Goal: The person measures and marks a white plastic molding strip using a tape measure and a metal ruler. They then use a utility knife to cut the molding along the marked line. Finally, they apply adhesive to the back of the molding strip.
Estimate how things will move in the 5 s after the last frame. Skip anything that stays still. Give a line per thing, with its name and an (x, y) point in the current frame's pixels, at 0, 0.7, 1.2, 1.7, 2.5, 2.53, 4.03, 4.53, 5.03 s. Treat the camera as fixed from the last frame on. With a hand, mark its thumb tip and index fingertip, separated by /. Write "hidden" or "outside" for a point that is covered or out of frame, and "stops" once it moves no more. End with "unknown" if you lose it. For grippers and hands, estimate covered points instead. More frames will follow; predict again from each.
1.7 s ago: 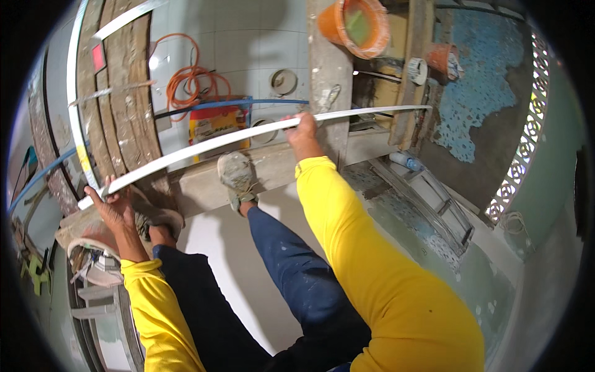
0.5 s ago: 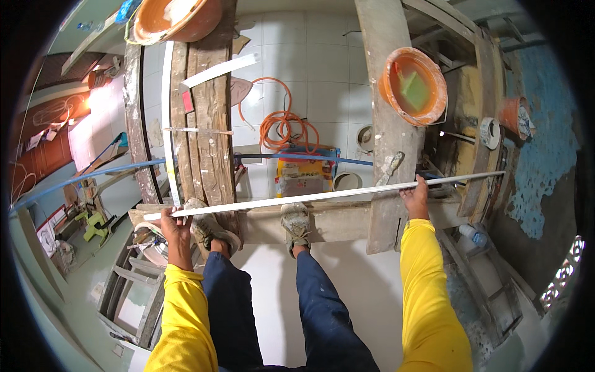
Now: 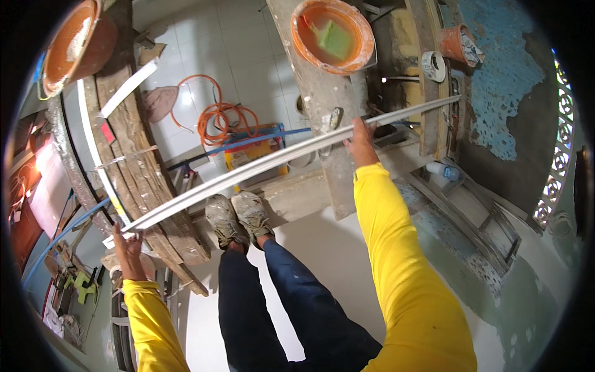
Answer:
long white molding strip: (279, 157) (255, 111) (266, 104) (442, 106) stops
small white plastic tub: (433, 66) (433, 66) (433, 66) (433, 66) (433, 66) (433, 66) (435, 66) (445, 120) (438, 135)
plaster-coated narrow putty knife: hidden hidden hidden hidden hidden hidden (419, 57) (424, 113) (426, 132)
small black scraper blade: hidden hidden hidden hidden (433, 61) (433, 61) (433, 61) (443, 118) (437, 131)
left hand: (114, 220)/(121, 221) (109, 170)/(114, 173) (109, 168)/(118, 180) (167, 238)/(169, 241) (412, 284)/(377, 243) (418, 290)/(384, 245) (419, 54)/(419, 52) (427, 111)/(425, 102) (419, 116)/(420, 112)
right hand: (354, 118)/(373, 122) (346, 82)/(348, 90) (328, 129)/(346, 125) (321, 195)/(329, 189) (386, 310)/(378, 302) (390, 310)/(383, 303) (443, 124)/(444, 123) (441, 126)/(439, 122) (427, 133)/(424, 131)

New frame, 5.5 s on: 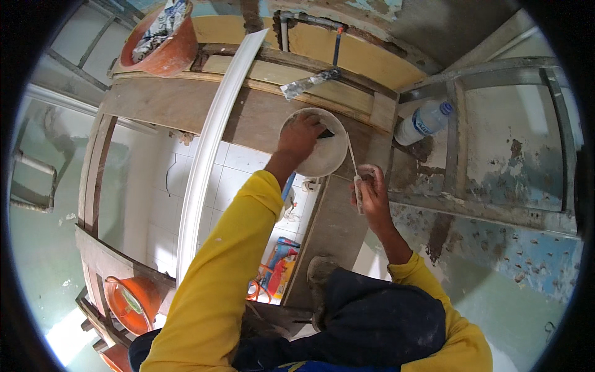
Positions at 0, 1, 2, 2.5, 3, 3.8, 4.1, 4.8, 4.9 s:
small white plastic tub: (316, 144) (316, 144) (316, 144) (316, 144) (316, 144) (316, 144) (316, 144) (304, 135) (305, 136)
plaster-coated narrow putty knife: (356, 177) (323, 166) (316, 172) (311, 168) (320, 171) (354, 145) (362, 148) (349, 124) (347, 113)
small black scraper blade: (324, 133) (298, 163) (291, 179) (289, 169) (286, 175) (252, 135) (257, 122) stops
left hand: (315, 137)/(323, 125) (288, 162)/(293, 157) (281, 175)/(293, 163) (284, 171)/(289, 162) (282, 176)/(291, 170) (249, 134)/(248, 130) (268, 147)/(260, 154) (293, 139)/(273, 121) (296, 141)/(276, 119)
right hand: (360, 182)/(359, 166) (329, 173)/(325, 158) (322, 182)/(318, 167) (319, 187)/(319, 170) (323, 188)/(319, 171) (354, 158)/(349, 158) (349, 161)/(357, 165) (359, 138)/(363, 132) (361, 125)/(365, 120)

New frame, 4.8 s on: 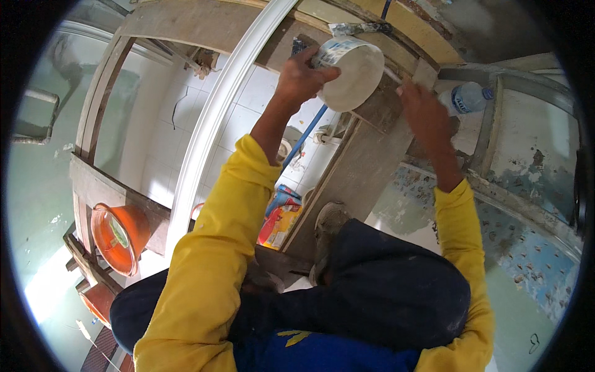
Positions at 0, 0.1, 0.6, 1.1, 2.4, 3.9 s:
small white plastic tub: (350, 73) (350, 74) (354, 77) (357, 72) (343, 76) (335, 77)
plaster-coated narrow putty knife: (394, 77) (395, 66) (373, 101) (389, 62) (382, 86) (382, 72)
left hand: (339, 73)/(317, 53) (341, 75)/(321, 52) (341, 87)/(323, 65) (344, 76)/(330, 58) (330, 88)/(321, 75) (326, 96)/(312, 72)
right hand: (403, 92)/(407, 88) (409, 80)/(412, 77) (373, 120)/(373, 115) (398, 83)/(401, 79) (382, 91)/(388, 94) (393, 85)/(397, 85)

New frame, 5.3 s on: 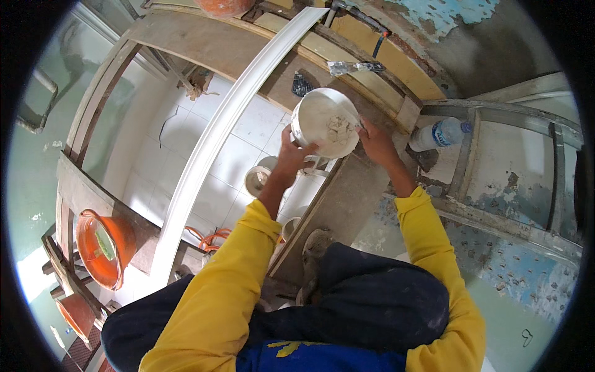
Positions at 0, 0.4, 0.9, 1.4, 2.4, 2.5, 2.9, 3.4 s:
plaster-coated narrow putty knife: (352, 119) (364, 99) (357, 102) (358, 94) (359, 126) (357, 129) (347, 137) (354, 137)
left hand: (318, 144)/(299, 128) (324, 110)/(313, 90) (312, 114)/(299, 95) (317, 121)/(306, 99) (316, 125)/(306, 109) (322, 122)/(307, 107) (318, 127)/(300, 115) (323, 137)/(308, 119)
right hand: (359, 129)/(361, 118) (375, 108)/(377, 102) (366, 114)/(369, 115) (373, 112)/(378, 113) (362, 133)/(365, 133) (360, 135)/(364, 136) (353, 141)/(357, 141) (365, 149)/(367, 149)

